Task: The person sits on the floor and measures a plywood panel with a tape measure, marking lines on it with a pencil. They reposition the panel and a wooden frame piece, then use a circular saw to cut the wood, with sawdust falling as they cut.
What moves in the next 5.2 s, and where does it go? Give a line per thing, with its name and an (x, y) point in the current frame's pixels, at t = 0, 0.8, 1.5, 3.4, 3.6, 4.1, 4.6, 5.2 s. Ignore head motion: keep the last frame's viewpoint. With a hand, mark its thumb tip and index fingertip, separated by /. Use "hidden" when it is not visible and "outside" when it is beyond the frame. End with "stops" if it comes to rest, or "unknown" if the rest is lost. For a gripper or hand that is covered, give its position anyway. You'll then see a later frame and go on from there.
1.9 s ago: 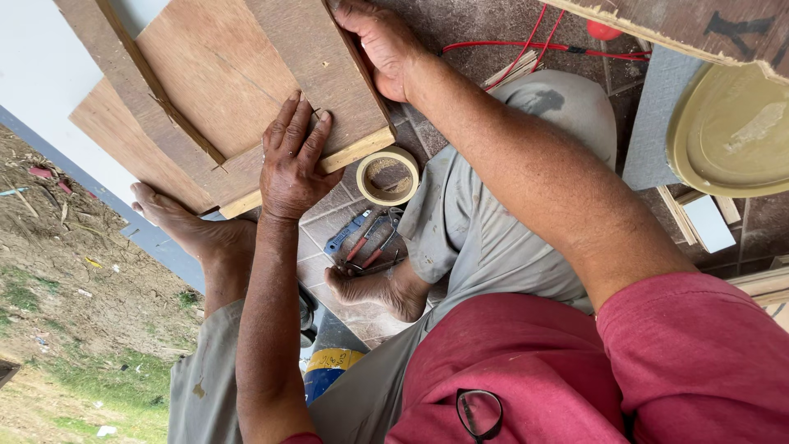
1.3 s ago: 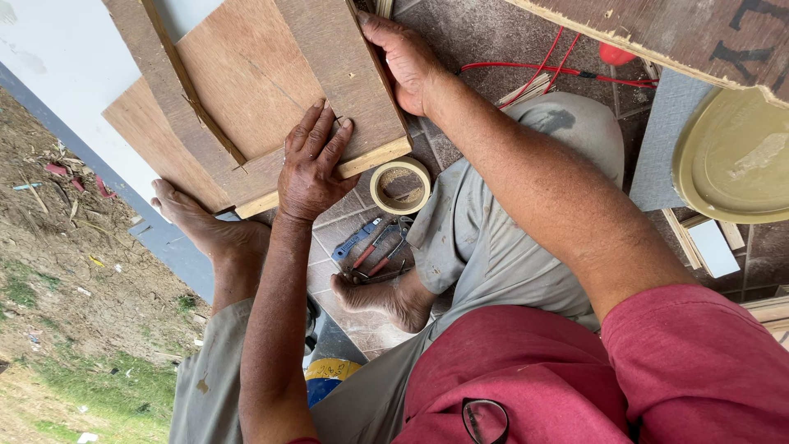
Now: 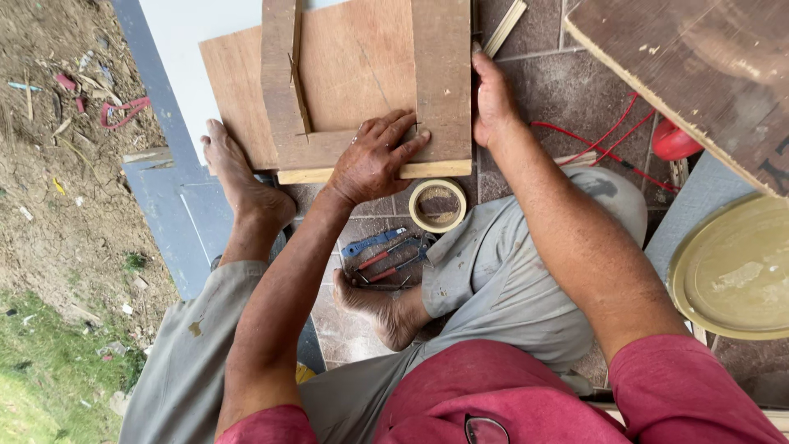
plywood panel: (351, 68) (360, 96) (393, 191) hidden (390, 142) stops
left hand: (401, 179)/(421, 133) (341, 55)/(319, 29) (362, 202)/(338, 186) unknown
right hand: (478, 45)/(447, 51) (456, 61)/(450, 55) (483, 256)/(493, 223) (460, 180)/(461, 157) (466, 178)/(456, 156) (466, 155)/(447, 140) (414, 174)/(413, 169) (449, 137)/(451, 117)

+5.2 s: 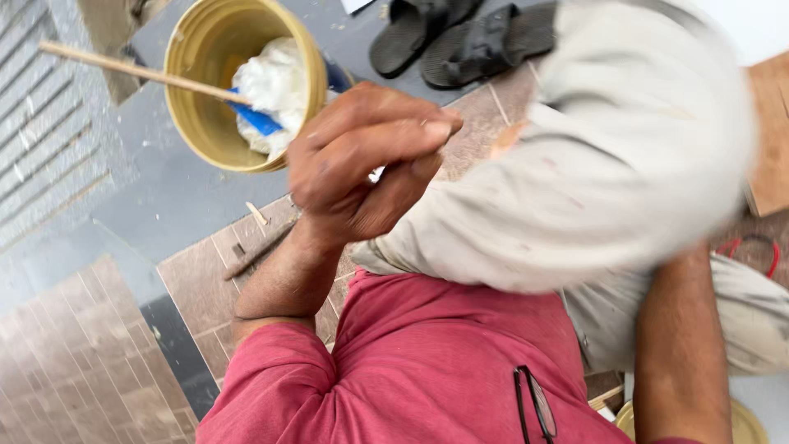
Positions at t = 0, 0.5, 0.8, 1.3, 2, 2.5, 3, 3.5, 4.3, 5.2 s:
green pencil: hidden hidden hidden (711, 209) hidden hidden (658, 179) (767, 182) (689, 100) (678, 60)
blue and white tape measure: hidden (378, 179) outside (735, 199) (722, 218) (705, 218) (709, 222) (726, 213) (725, 233) (737, 245)
left hand: (435, 148)/(432, 137) (386, 191)/(378, 166) (434, 34)/outside (694, 204)/(772, 194) (659, 224)/(660, 207) (667, 241)/(676, 217) (634, 184)/(655, 167) (712, 227)/(733, 209) (674, 124)/(660, 124) (668, 95)/(649, 91)
right hand: (649, 181)/(671, 176) (649, 184)/(669, 176) (650, 151)/(661, 149) (749, 223)/(742, 170) (759, 249)/(743, 202) (750, 253)/(742, 206) (744, 245)/(742, 208) (736, 237)/(750, 200) (706, 226)/(741, 227) (729, 233)/(747, 250)

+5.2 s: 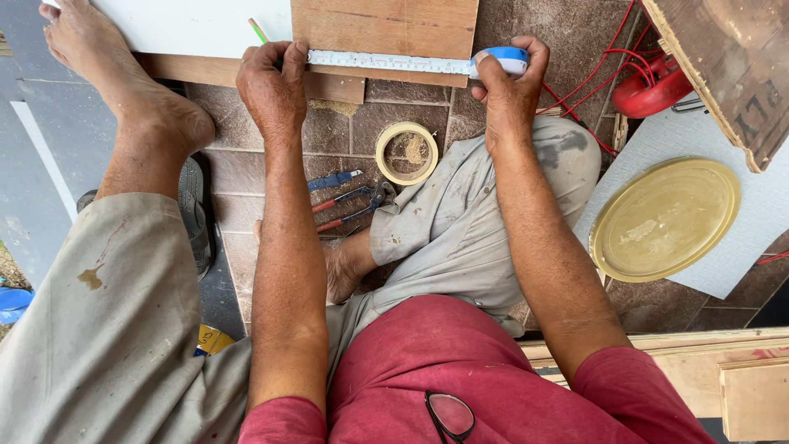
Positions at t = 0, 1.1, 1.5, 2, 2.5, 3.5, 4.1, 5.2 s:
green pencil: (260, 33) (262, 32) (262, 32) (258, 33) (234, 18) (369, 69) (388, 41) (403, 69)
blue and white tape measure: (501, 62) (503, 78) (490, 86) (502, 115) (501, 120) (497, 127) stops
left hand: (304, 43)/(294, 53) (305, 44)/(294, 53) (303, 44)/(294, 54) (301, 44)/(293, 55) (273, 51)/(249, 2) (378, 29)/(370, 17) (411, 52)/(412, 50) (413, 72)/(413, 65)
right hand: (484, 63)/(516, 46) (495, 79)/(501, 53) (481, 76)/(480, 63) (469, 77)/(479, 81) (466, 81)/(473, 84) (460, 88)/(465, 89) stops

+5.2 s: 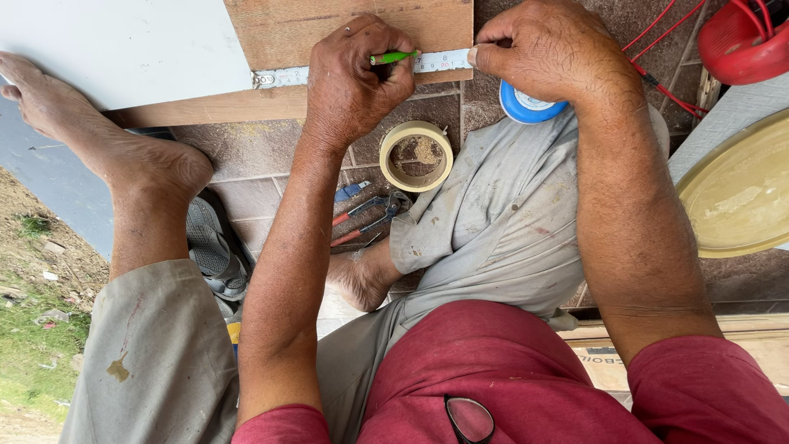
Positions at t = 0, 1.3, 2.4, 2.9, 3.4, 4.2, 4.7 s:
plywood panel: (345, 19) (345, 19) (345, 19) outside outside stops
green pencil: (392, 57) (392, 47) outside outside outside outside outside
blue and white tape measure: (533, 100) (533, 97) outside outside outside outside outside
left hand: (406, 57)/(403, 50) (406, 49)/(404, 36) outside outside outside outside outside
right hand: (477, 61)/(487, 51) (476, 57)/(487, 52) outside outside outside outside outside

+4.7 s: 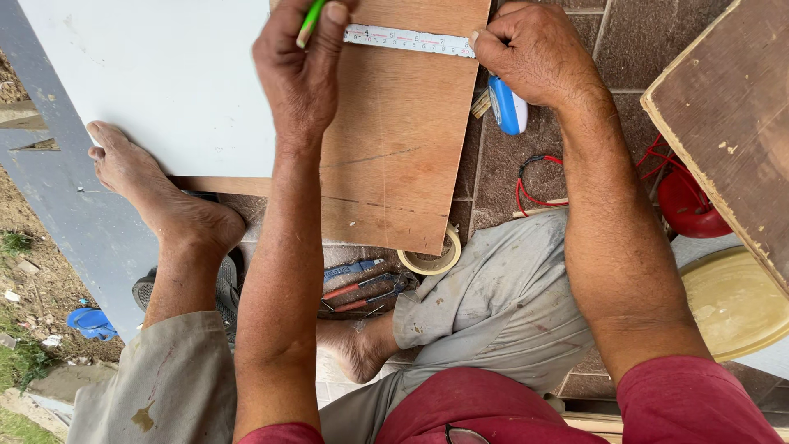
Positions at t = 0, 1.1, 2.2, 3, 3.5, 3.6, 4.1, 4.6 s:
plywood panel: (382, 123) (382, 123) (382, 123) (382, 123) (382, 123) (382, 123) (366, 146) (370, 71)
green pencil: (311, 21) (416, 31) (413, 28) (389, 4) (222, 141) (247, 137) (289, 144) (296, 125)
blue and white tape measure: (508, 104) (508, 108) (506, 106) (503, 107) (505, 148) (510, 160) (551, 158) (582, 151)
left hand: (339, 11)/outside (431, 35)/(430, 27) (434, 32)/(431, 23) outside (245, 121)/(208, 102) (280, 129)/(233, 106) (331, 147)/(276, 124) (337, 126)/(281, 102)
right hand: (480, 39)/(493, 54) (482, 47)/(493, 61) (481, 46)/(491, 59) (478, 47)/(493, 68) (473, 74)/(471, 83) (485, 83)/(482, 77) (526, 87)/(567, 46) (434, 51)/outside

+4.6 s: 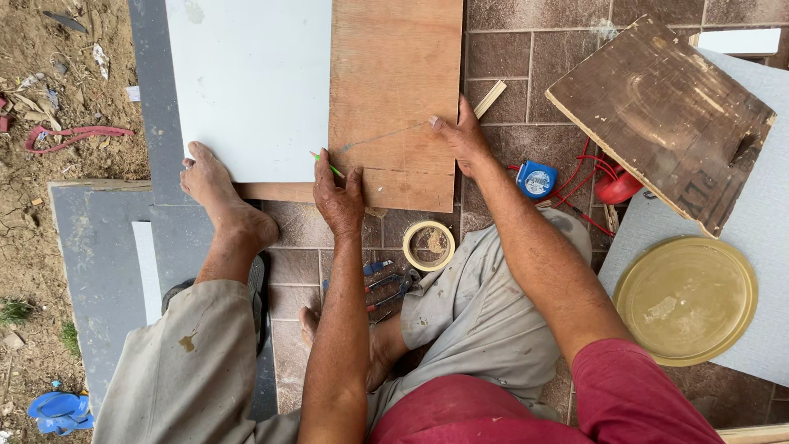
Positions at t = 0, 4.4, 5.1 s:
plywood panel: (394, 99) hidden (381, 117)
green pencil: (329, 166) (365, 192) (367, 192)
left hand: (359, 169)/(321, 150) (355, 228)/(376, 187) (358, 236)/(378, 188)

